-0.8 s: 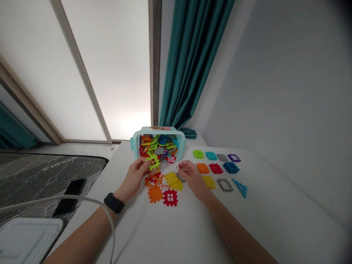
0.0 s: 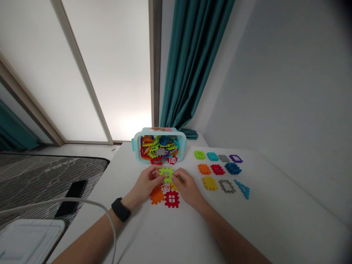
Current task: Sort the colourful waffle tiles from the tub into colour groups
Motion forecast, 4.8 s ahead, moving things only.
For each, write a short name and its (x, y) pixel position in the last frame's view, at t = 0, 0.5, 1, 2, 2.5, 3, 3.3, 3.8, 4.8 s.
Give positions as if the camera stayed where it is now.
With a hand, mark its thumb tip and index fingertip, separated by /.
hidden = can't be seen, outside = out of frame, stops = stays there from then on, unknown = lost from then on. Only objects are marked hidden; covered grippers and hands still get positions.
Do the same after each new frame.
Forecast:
small white window insert: (174, 173) (171, 176) (170, 180) (167, 175) stops
left hand: (166, 177)/(164, 171) (164, 178)/(165, 177) (166, 187)/(164, 175) (163, 183)/(162, 170) (162, 182)/(164, 176) (166, 175)/(166, 178) (165, 175)/(165, 180) (164, 176)/(165, 176) (165, 184)/(166, 170)
right hand: (173, 177)/(173, 181) (176, 173)/(176, 179) (176, 174)/(173, 176) (173, 185)/(169, 168) (173, 184)/(171, 174) (172, 175)/(171, 174) (173, 176)/(171, 177) (175, 176)/(171, 182) (173, 185)/(171, 170)

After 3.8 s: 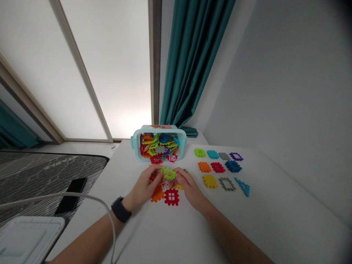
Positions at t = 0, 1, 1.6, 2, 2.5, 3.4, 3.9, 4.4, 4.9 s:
lime green square frame tile: (168, 174) (168, 174) (169, 173) (173, 172) (196, 161) (201, 151) stops
small white window insert: (168, 174) (168, 174) (169, 173) (173, 172) (196, 161) (201, 150) stops
left hand: (163, 174)/(165, 173) (164, 182)/(165, 167) (164, 182)/(166, 170) (168, 182)/(169, 167) (188, 168)/(193, 159) (195, 155)/(199, 149) stops
right hand: (174, 174)/(171, 180) (173, 183)/(171, 168) (173, 182)/(170, 175) (176, 180)/(174, 172) (199, 167)/(197, 160) (203, 154)/(202, 150) stops

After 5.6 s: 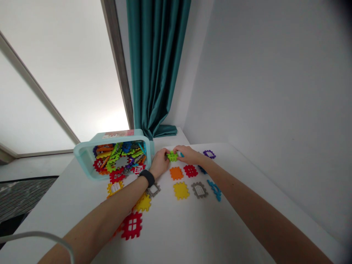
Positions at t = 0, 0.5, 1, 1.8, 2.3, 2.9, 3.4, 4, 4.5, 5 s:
yellow tile with white window: (115, 188) (115, 188) (115, 188) (115, 188) (115, 188) (115, 188) (115, 188) (113, 190) (113, 190) (124, 198)
left hand: (166, 160)/(170, 156) (167, 159)/(170, 155) (166, 161)/(170, 155) (168, 166)/(171, 157) (140, 171)/(144, 172) (102, 189)/(109, 188) (104, 197)/(113, 191) (104, 199)/(104, 197) (107, 194)/(110, 191) (116, 201)/(115, 205)
right hand: (178, 158)/(174, 156) (179, 159)/(174, 155) (178, 160)/(170, 150) (179, 159)/(172, 152) (159, 171)/(151, 167) (145, 178)/(135, 178) (134, 200)/(131, 195) (132, 200)/(126, 195) (133, 197)/(126, 194) (124, 199)/(128, 205)

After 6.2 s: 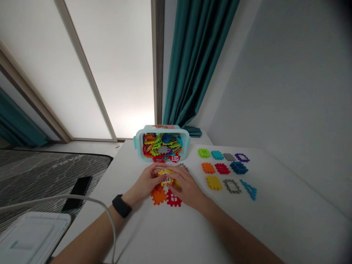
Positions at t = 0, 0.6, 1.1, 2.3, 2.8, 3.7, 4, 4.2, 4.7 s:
yellow tile with white window: (166, 177) (165, 177) (169, 174) (171, 177) (171, 175) (168, 175) (168, 174) (169, 173) (172, 173)
left hand: (168, 177)/(166, 168) (168, 175)/(166, 170) (167, 175)/(165, 167) (168, 174)/(166, 179) (164, 169)/(167, 172) (166, 170)/(165, 173) (165, 170)/(165, 174) (165, 170)/(167, 175) (167, 180)/(170, 169)
right hand: (169, 185)/(165, 179) (170, 186)/(168, 178) (174, 182)/(172, 172) (174, 176)/(173, 180) (174, 170)/(174, 179) (172, 173)/(173, 181) (174, 172)/(177, 183) (174, 171)/(175, 179) (176, 171)/(176, 172)

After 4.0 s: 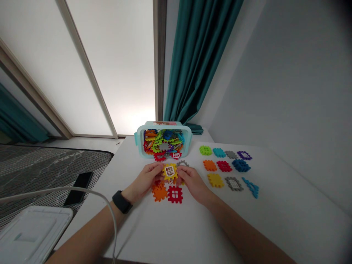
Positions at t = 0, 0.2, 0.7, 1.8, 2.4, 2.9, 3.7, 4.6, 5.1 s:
yellow tile with white window: (170, 171) (170, 169) (174, 170) (191, 186) (223, 201) stops
orange square frame tile: hidden hidden hidden hidden (158, 182) (158, 182) hidden (155, 180) (158, 174)
left hand: (166, 166)/(167, 171) (166, 166)/(168, 172) (168, 176)/(172, 166) (187, 196)/(188, 183) (214, 221)/(224, 209) (213, 217)/(220, 207) (187, 186)/(191, 187) (154, 190)/(160, 176) (160, 183)/(159, 173)
right hand: (175, 168)/(178, 180) (176, 168)/(177, 176) (178, 168)/(178, 169) (194, 193)/(190, 183) (230, 211)/(225, 208) (229, 209)/(225, 205) (223, 196)/(217, 189) (180, 177)/(172, 173) (176, 178)/(169, 173)

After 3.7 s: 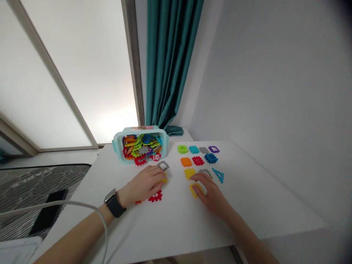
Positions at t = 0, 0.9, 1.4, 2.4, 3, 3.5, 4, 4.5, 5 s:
orange square frame tile: hidden (135, 184) (137, 177) (146, 173) (135, 164) (138, 166) (138, 168) (143, 171) (146, 172)
small white window insert: (150, 180) (150, 180) (150, 180) (150, 180) (150, 180) (149, 178) (151, 169) (157, 167) (155, 168)
left hand: (163, 184)/(168, 184) (135, 194)/(140, 179) (139, 186)/(138, 176) (142, 180)/(142, 166) (134, 172)/(132, 162) (136, 174)/(135, 163) (137, 176)/(136, 165) (140, 180)/(141, 168) (143, 182)/(143, 168)
right hand: (195, 187)/(190, 181) (159, 177)/(151, 175) (155, 179)/(149, 174) (150, 175)/(153, 177) (153, 178)/(149, 177) (149, 183)/(147, 179) (151, 173)/(152, 177) (156, 168)/(158, 173) (154, 169)/(154, 174)

